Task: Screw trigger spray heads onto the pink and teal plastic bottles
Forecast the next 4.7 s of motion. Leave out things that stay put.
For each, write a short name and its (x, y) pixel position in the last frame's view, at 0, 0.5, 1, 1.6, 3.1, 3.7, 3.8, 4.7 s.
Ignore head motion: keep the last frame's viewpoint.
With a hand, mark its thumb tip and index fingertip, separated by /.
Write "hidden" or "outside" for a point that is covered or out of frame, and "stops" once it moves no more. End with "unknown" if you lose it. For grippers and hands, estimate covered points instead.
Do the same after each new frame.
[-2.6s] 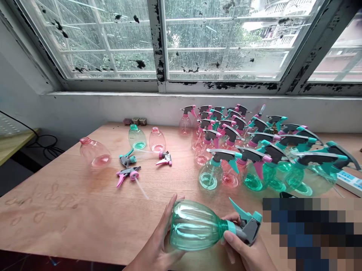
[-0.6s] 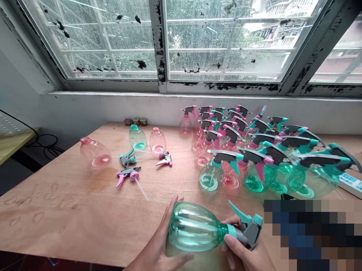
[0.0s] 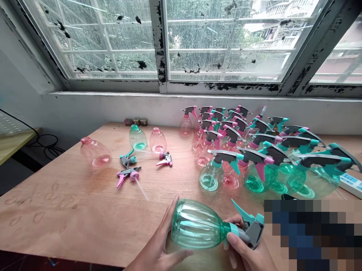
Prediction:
left hand: (190, 250)/(177, 199) (187, 251)/(174, 199) (190, 251)/(177, 198) (187, 248)/(176, 200) (191, 249)/(175, 197) (196, 255)/(174, 198) stops
right hand: (229, 231)/(226, 227) (230, 230)/(228, 229) (230, 228)/(227, 226) (230, 230)/(226, 226) (226, 251)/(222, 233) (229, 242)/(230, 236) stops

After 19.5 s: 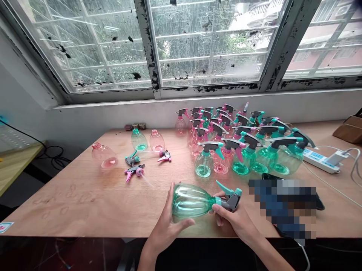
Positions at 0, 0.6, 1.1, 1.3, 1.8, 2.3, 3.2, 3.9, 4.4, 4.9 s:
left hand: (192, 218)/(172, 182) (192, 217)/(177, 183) (190, 214)/(174, 182) (191, 213)/(175, 182) (191, 215)/(176, 183) (191, 214)/(175, 183) (189, 209)/(174, 179) (188, 208)/(176, 181) (187, 208)/(175, 180) (189, 209)/(175, 180)

